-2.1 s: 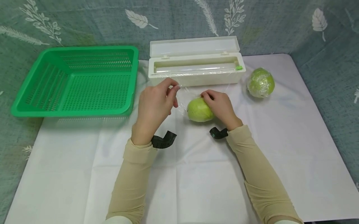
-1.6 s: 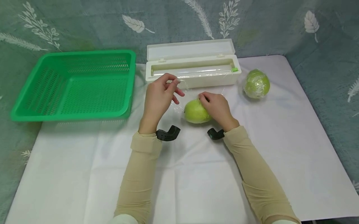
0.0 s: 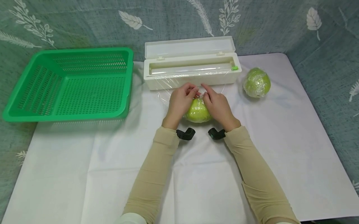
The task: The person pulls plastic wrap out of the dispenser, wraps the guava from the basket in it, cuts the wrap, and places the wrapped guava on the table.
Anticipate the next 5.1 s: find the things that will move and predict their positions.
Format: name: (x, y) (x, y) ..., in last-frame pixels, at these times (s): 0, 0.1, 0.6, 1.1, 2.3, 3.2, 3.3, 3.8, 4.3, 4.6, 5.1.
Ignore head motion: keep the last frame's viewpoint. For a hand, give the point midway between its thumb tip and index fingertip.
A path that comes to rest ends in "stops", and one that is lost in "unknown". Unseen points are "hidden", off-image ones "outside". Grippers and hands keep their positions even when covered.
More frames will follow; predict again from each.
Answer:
left hand: (191, 89) (191, 90) (193, 90) (191, 90) (189, 92) (192, 93) (192, 93) (193, 95) (194, 96) stops
right hand: (197, 89) (197, 89) (196, 90) (196, 90) (194, 96) (194, 95) (194, 95) (196, 96) stops

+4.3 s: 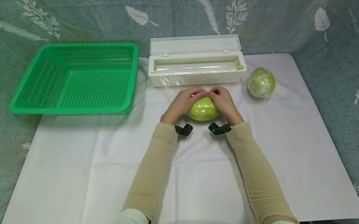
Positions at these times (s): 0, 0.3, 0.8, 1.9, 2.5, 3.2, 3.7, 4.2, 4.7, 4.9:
smooth oval green guava: (204, 109) (204, 109) (204, 109) (203, 107) (202, 103) (204, 99) (205, 96) (208, 97) stops
clear plastic wrap sheet: (197, 83) (198, 82) (197, 83) (198, 82) (199, 81) (200, 81) (203, 79) stops
left hand: (199, 94) (200, 96) (200, 96) (200, 97) (194, 89) (192, 87) (197, 85) (204, 91) stops
right hand: (201, 94) (202, 94) (201, 92) (198, 97) (195, 100) (196, 95) (197, 91) (209, 81) (233, 68) (231, 68)

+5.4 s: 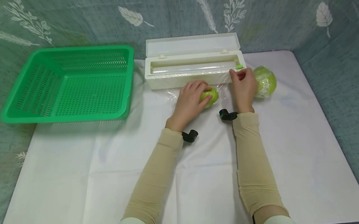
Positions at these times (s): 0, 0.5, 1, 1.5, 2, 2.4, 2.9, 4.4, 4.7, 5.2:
clear plastic wrap sheet: (205, 80) (206, 80) (206, 80) (206, 80) (205, 80) (204, 80) (202, 80) (198, 79) stops
small green slide cutter: (240, 67) (240, 67) (240, 67) (240, 67) (240, 67) (240, 67) (235, 67) (226, 69) (222, 69) (217, 70)
plastic-wrapped green guava with stem: (264, 82) (264, 82) (264, 82) (264, 82) (264, 82) (266, 82) (277, 83) stops
right hand: (228, 71) (224, 75) (219, 74) (228, 80) (234, 75) (231, 66) (228, 67) (219, 70) (218, 70) (215, 71)

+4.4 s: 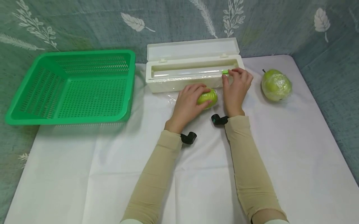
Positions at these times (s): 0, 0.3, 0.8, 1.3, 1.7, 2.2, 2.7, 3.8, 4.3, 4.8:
clear plastic wrap sheet: (197, 82) (197, 82) (196, 82) (196, 82) (194, 82) (193, 82) (193, 82) (197, 83) (199, 83) (206, 84)
small green slide cutter: (225, 72) (221, 73) (216, 74) (214, 73) (211, 74) (207, 74) (203, 74) stops
left hand: (204, 96) (204, 97) (203, 97) (204, 96) (203, 95) (202, 94) (201, 93) (191, 86) (187, 83) (194, 80)
right hand: (219, 73) (217, 73) (215, 74) (212, 74) (208, 75) (204, 76) (203, 77) (191, 94) stops

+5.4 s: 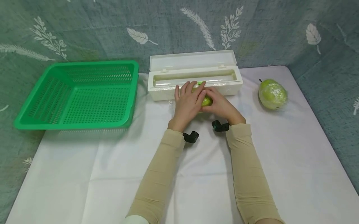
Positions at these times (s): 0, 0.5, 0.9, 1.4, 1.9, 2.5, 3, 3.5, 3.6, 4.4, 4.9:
smooth oval green guava: (205, 101) (206, 101) (204, 101) (204, 102) (204, 102) (204, 102) (201, 102) (200, 103) stops
clear plastic wrap sheet: (206, 93) (207, 93) (205, 92) (203, 92) (204, 93) (204, 93) (200, 94) (198, 94) (197, 94) (195, 94) (194, 95)
small green slide cutter: (200, 83) (198, 84) (195, 84) (193, 85) (191, 85) (190, 85) (187, 85) hidden hidden hidden hidden
left hand: (198, 87) (197, 86) (193, 86) (192, 88) (192, 88) (191, 88) (187, 88) (185, 88) (184, 88) (182, 88) (179, 88)

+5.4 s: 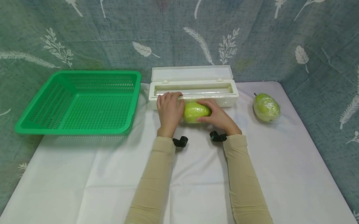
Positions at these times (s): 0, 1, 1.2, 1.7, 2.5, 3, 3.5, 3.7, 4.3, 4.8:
clear plastic wrap sheet: (192, 104) (189, 104) (188, 104) (186, 104) (185, 104) (184, 105) stops
small green slide cutter: hidden hidden hidden hidden (163, 96) (163, 96) (159, 96) (153, 97) (153, 96) hidden
left hand: (176, 98) (170, 97) (167, 97) (163, 97) (160, 95) (150, 93) (149, 93) (147, 94) (146, 92) (153, 97)

